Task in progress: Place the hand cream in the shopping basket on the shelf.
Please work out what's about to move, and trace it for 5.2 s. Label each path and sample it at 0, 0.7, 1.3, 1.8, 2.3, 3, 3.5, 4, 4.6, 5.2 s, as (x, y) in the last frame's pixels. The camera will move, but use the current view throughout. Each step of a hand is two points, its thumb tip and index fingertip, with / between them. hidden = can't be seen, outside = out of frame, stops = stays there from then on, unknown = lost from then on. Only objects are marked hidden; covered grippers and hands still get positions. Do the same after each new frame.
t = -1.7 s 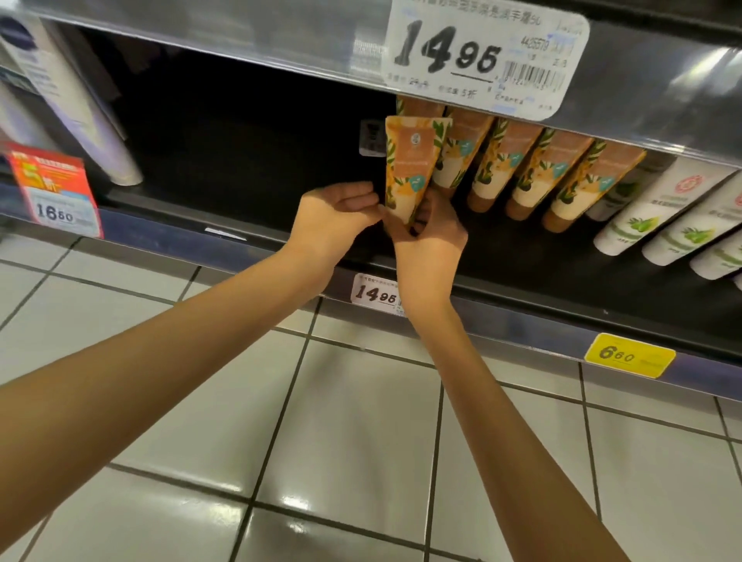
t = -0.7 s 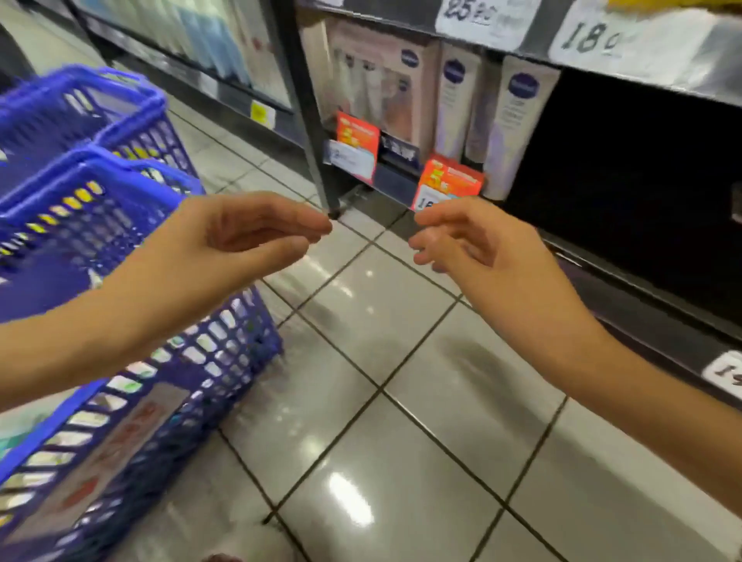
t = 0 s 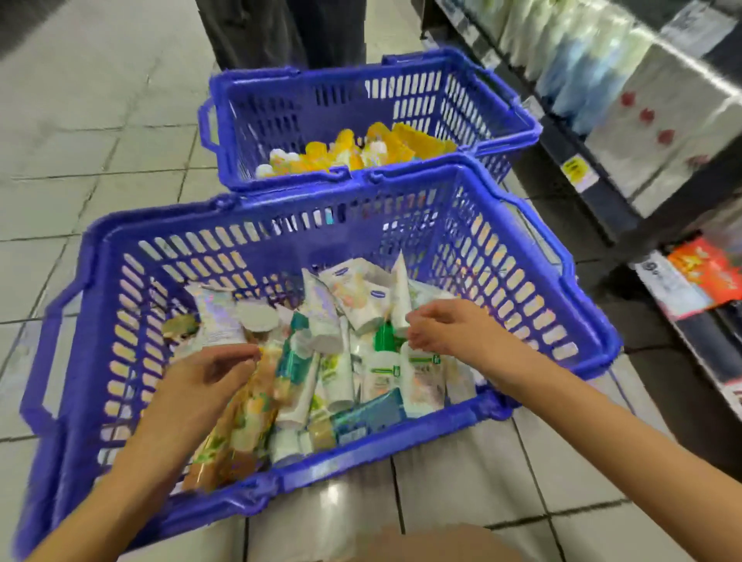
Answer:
white and lavender Vaseline tube: (321, 311) (306, 298) (360, 256) outside outside outside outside outside outside outside
white and lavender Vaseline tube: (217, 319) (210, 321) (249, 237) outside outside outside outside outside outside outside
left hand: (251, 364)/(263, 345) (206, 309)/(208, 309) (269, 277)/(282, 257) outside outside outside outside outside outside outside
right hand: (413, 324)/(406, 331) (300, 319)/(324, 316) (346, 296)/(345, 276) outside outside outside outside outside outside outside

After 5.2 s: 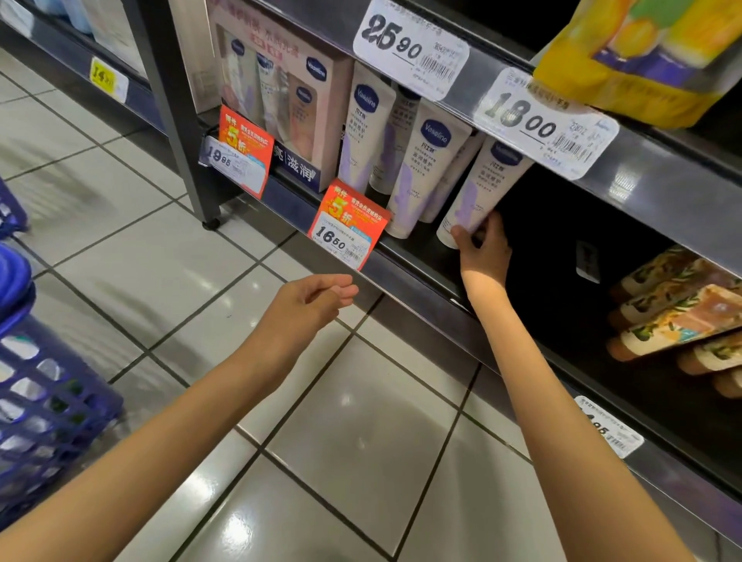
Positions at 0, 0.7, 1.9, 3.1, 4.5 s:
white and lavender Vaseline tube: (485, 191) (371, 172) (371, 172) (371, 172) hidden
white and lavender Vaseline tube: hidden hidden outside (212, 251) (474, 196)
white and lavender Vaseline tube: hidden hidden outside outside (315, 256)
left hand: (343, 285)/(358, 275) (247, 271)/(274, 256) outside outside/(62, 235) (329, 303)/(328, 261)
right hand: (455, 228)/(481, 209) (289, 196)/(274, 180) outside (137, 347)/(157, 293) (432, 237)/(462, 220)

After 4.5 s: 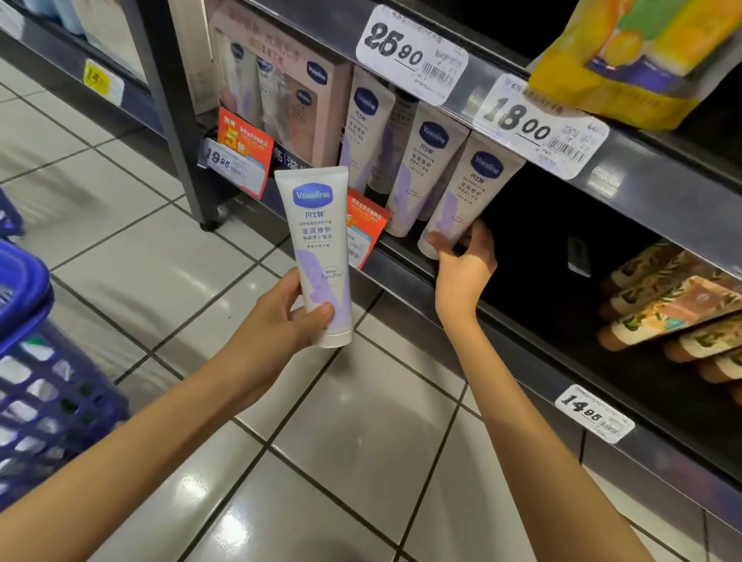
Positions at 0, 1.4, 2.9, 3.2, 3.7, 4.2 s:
white and lavender Vaseline tube: (470, 195) (475, 221) stops
white and lavender Vaseline tube: (319, 255) (523, 224) hidden hidden hidden hidden
left hand: (334, 300)/(331, 260) (387, 312)/(390, 299) outside outside outside outside
right hand: (430, 235)/(458, 219) (474, 271)/(500, 252) outside outside outside outside

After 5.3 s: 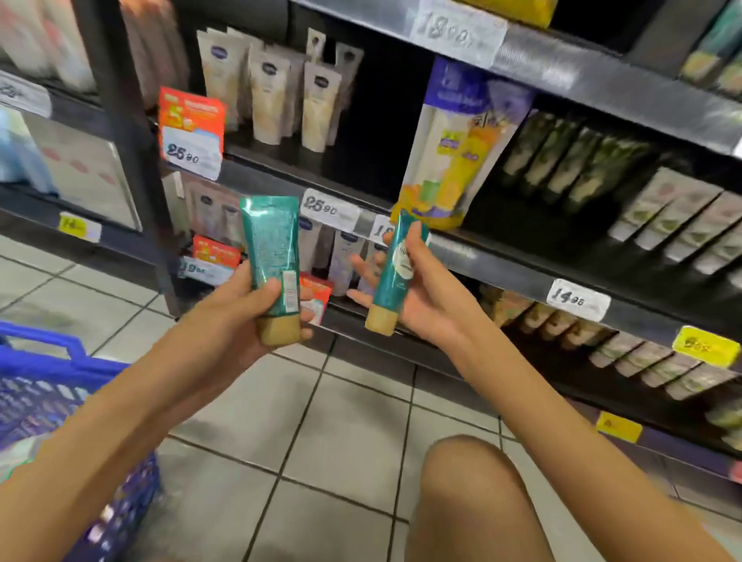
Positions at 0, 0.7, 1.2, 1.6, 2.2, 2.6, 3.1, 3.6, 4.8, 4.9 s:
teal tube with gold cap: (274, 267) (735, 20) outside outside outside outside stops
teal tube with gold cap: (395, 272) outside outside outside outside outside stops
left hand: (281, 286)/(306, 263) outside/(717, 65) outside (734, 51)/(741, 3) (731, 60)/(721, 28) outside outside unknown
right hand: (403, 226)/(378, 239) outside outside outside (739, 77)/outside outside (189, 449)/(164, 459) outside outside outside

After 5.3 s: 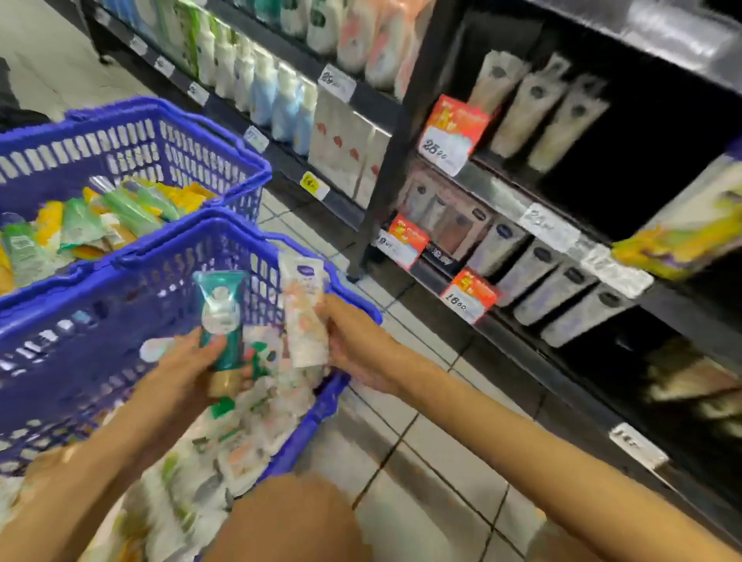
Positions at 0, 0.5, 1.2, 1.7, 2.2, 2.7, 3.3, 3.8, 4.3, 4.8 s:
teal tube with gold cap: (221, 330) (597, 299) (532, 181) (501, 175) (514, 183) outside outside outside hidden hidden
white and peach Vaseline tube: (304, 309) (686, 351) (586, 179) (562, 140) stops
left hand: (231, 335)/(247, 327) (574, 302)/(593, 302) (516, 201)/(524, 180) (497, 199)/(506, 181) (509, 209)/(522, 185) outside outside outside (389, 329)/(404, 319) (79, 522)/(91, 509)
right hand: (310, 316)/(295, 313) (683, 363)/(636, 339) (570, 190)/(580, 177) (540, 159)/(559, 161) (565, 167)/(562, 175) outside outside outside (519, 296)/(518, 289) (261, 393)/(250, 390)

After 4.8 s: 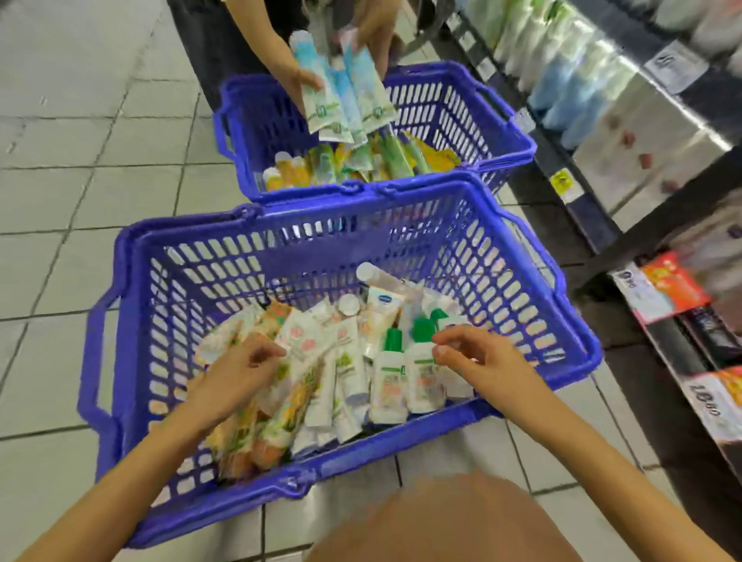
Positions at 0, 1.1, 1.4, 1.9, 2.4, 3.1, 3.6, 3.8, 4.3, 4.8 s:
orange floral hand cream tube: (240, 435) (275, 356) (289, 334) (602, 309) outside outside outside outside outside outside
orange floral hand cream tube: (290, 411) (297, 383) (361, 333) (711, 351) outside outside outside outside stops
left hand: (277, 361)/(285, 358) (291, 368)/(276, 345) (306, 329)/(319, 321) (608, 321)/(622, 332) outside outside outside outside outside outside
right hand: (433, 353)/(425, 345) (302, 371)/(297, 368) (355, 297)/(347, 305) (685, 315)/(661, 320) outside outside outside outside outside outside

